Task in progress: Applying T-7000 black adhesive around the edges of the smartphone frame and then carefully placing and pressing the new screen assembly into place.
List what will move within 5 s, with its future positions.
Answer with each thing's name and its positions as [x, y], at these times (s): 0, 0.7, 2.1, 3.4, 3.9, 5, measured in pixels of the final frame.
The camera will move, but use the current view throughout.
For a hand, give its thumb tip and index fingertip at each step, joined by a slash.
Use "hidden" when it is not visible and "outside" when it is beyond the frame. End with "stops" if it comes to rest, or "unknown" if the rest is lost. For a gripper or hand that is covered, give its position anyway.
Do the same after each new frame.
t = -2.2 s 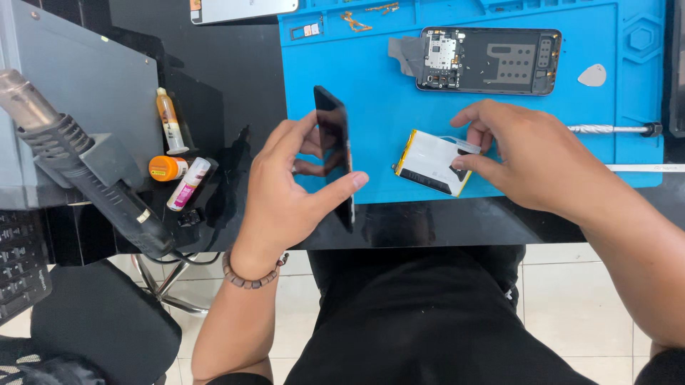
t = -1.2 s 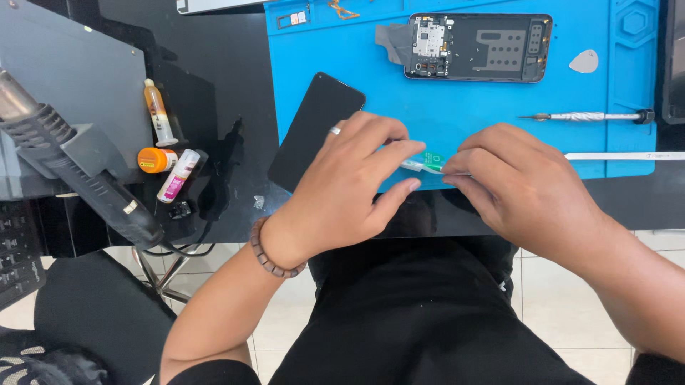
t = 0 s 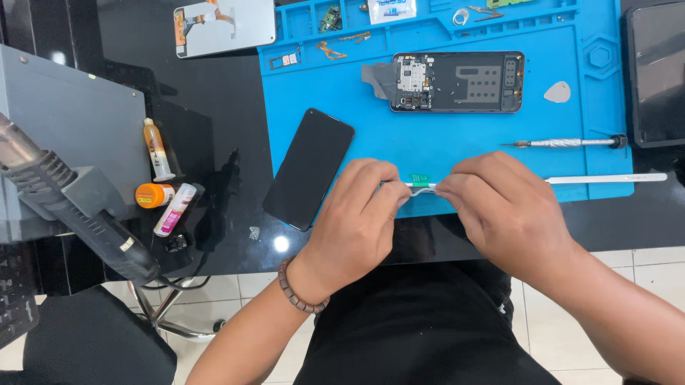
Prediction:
white phone battery with green sticker: [422, 187] [423, 182] [436, 187] [434, 180] [433, 184] [390, 209]
phone mid-frame with circuit board: hidden hidden hidden hidden [301, 161] [333, 211]
black phone screen panel: [308, 169] [308, 169] [308, 169] [318, 151] hidden hidden
left hand: [402, 191]/[401, 197] [385, 169]/[398, 180] [414, 185]/[414, 190] [335, 183]/[297, 130] [313, 192]/[255, 108] [327, 242]/[306, 141]
right hand: [441, 185]/[443, 190] [445, 153]/[448, 165] [462, 182]/[458, 186] [447, 205]/[447, 202] [446, 207]/[444, 185] [314, 199]/[308, 198]

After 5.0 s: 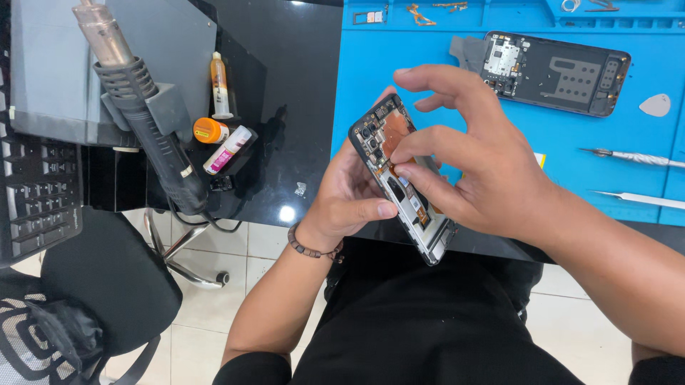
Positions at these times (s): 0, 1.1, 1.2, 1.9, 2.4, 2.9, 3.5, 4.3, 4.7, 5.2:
phone mid-frame with circuit board: [402, 178] [416, 179] [418, 179] [400, 149] [398, 131] [444, 89] [567, 81] [368, 112] [285, 103] [300, 106]
black phone screen panel: hidden hidden hidden hidden [387, 146] [401, 127] [428, 147] [395, 160] stops
left hand: [395, 206]/[385, 102] [411, 206]/[404, 96] [415, 209]/[407, 98] [395, 182]/[394, 107] [397, 175]/[378, 88] [404, 174]/[372, 70] [408, 188]/[441, 110] [357, 163]/[344, 66] [277, 131]/[266, 57] [293, 133]/[290, 66]
right hand: [398, 158]/[395, 156] [437, 176]/[425, 146] [423, 175]/[425, 169] [475, 197]/[504, 148] [428, 219]/[425, 183] [466, 184]/[493, 131] [541, 163]/[604, 110] [415, 188]/[431, 138] [377, 36]/outside [343, 6]/outside

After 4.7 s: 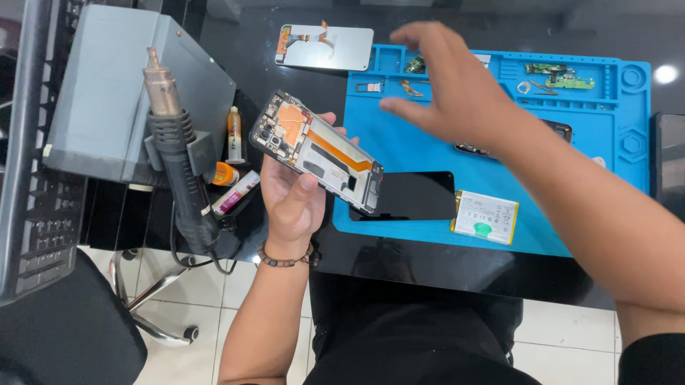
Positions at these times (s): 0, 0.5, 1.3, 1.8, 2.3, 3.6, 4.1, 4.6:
phone mid-frame with circuit board: [317, 153] [327, 156] [322, 164] [350, 148] [345, 151] [371, 153] [360, 161] [411, 175]
silver-backed screen assembly with flex cable: [324, 47] [323, 49] [402, 120] [388, 113] [388, 113] [553, 153] [455, 175] [440, 153]
left hand: [311, 175]/[301, 116] [322, 177]/[318, 124] [304, 172]/[335, 117] [351, 143]/[360, 115] [342, 145]/[359, 116] [352, 128]/[381, 109] [310, 147]/[372, 123] [405, 192]/[395, 116]
right hand: [386, 104]/[396, 40] [350, 78]/[348, 18] [415, 154]/[414, 69] [390, 157]/[387, 67] [389, 158]/[384, 69] [499, 190]/[543, 90] [443, 224]/[488, 115] [438, 222]/[457, 105]

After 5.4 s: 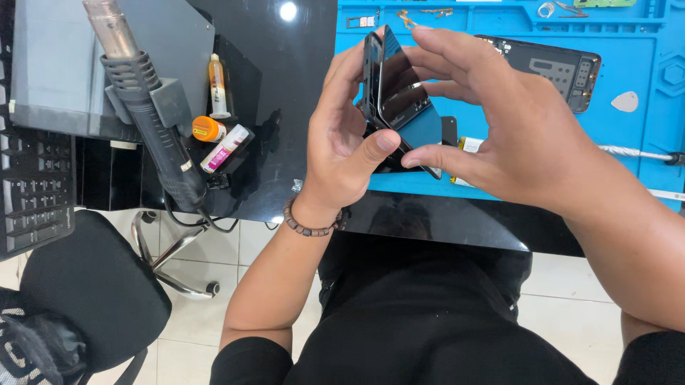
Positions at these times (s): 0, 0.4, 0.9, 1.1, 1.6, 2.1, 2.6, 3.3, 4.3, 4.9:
phone mid-frame with circuit board: [374, 102] [373, 99] [380, 104] [387, 121] [431, 133] [399, 124] [396, 129] [398, 129] [378, 124] [392, 139]
silver-backed screen assembly with flex cable: [407, 98] [406, 102] [402, 106] [395, 108] hidden hidden hidden hidden hidden hidden
left hand: [389, 137]/[375, 44] [392, 145]/[376, 49] [401, 155]/[377, 52] [388, 136]/[370, 45] [400, 160]/[433, 73] [393, 176]/[381, 80] [398, 187]/[366, 89] [410, 191]/[366, 59] [354, 157]/[329, 39] [376, 196]/[351, 52]
right hand: [406, 171]/[421, 34] [407, 177]/[422, 49] [405, 173]/[403, 88] [402, 173]/[391, 80] [493, 111]/[392, 156] [430, 176]/[456, 170] [409, 155]/[412, 143] [417, 151]/[409, 145] [437, 211]/[421, 167] [415, 205]/[391, 155]

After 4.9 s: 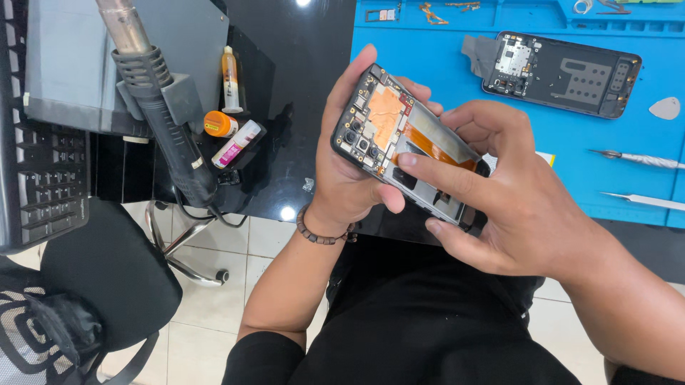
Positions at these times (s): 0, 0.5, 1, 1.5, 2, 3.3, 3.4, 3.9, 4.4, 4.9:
white phone battery with green sticker: [543, 159] [543, 159] [552, 177] [476, 172] [470, 179] [486, 162] [490, 158] [482, 149] stops
phone mid-frame with circuit board: [410, 148] [366, 129] [396, 142] [427, 163] [431, 168] [445, 157] [445, 153] [440, 149] stops
left hand: [390, 209]/[369, 53] [349, 176]/[300, 57] [383, 192]/[342, 66] [425, 229]/[399, 88] [431, 234]/[407, 94] [441, 218]/[418, 80] [438, 216]/[415, 79] [440, 208]/[400, 81] [447, 199]/[393, 74] [439, 182]/[437, 87]
right hand: [431, 216]/[408, 165] [511, 217]/[528, 148] [541, 219]/[550, 154] [459, 224]/[459, 146] [460, 227]/[450, 149] [475, 205]/[471, 171] [478, 201]/[474, 154] [452, 227]/[437, 164] [448, 210]/[439, 164] [449, 205]/[441, 162]

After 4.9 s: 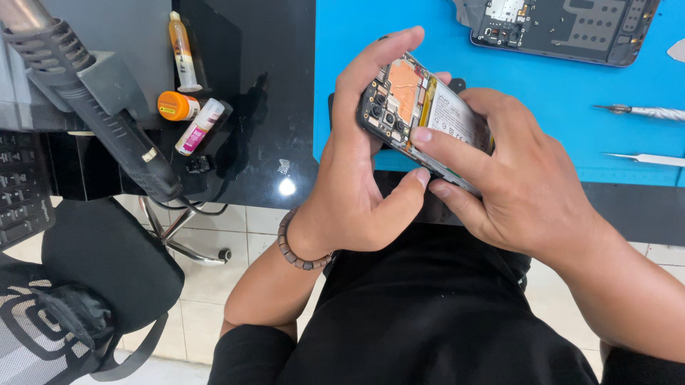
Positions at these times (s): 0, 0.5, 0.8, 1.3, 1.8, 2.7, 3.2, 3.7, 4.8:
silver-backed screen assembly with flex cable: hidden hidden hidden hidden hidden hidden hidden [459, 104] [416, 68]
left hand: [416, 163]/[405, 47] [414, 157]/[403, 50] [411, 157]/[398, 47] [413, 156]/[407, 46] [417, 153]/[411, 43] [418, 153]/[415, 42] [417, 149]/[418, 41] [413, 114]/[405, 55] [340, 85]/[342, 28]
right hand: [435, 184]/[422, 136] [427, 180]/[419, 136] [426, 177]/[417, 134] [429, 175]/[417, 131] [429, 174]/[421, 130] [429, 175]/[424, 126] [430, 172]/[424, 124] [539, 109]/[448, 57] [432, 139]/[456, 22]

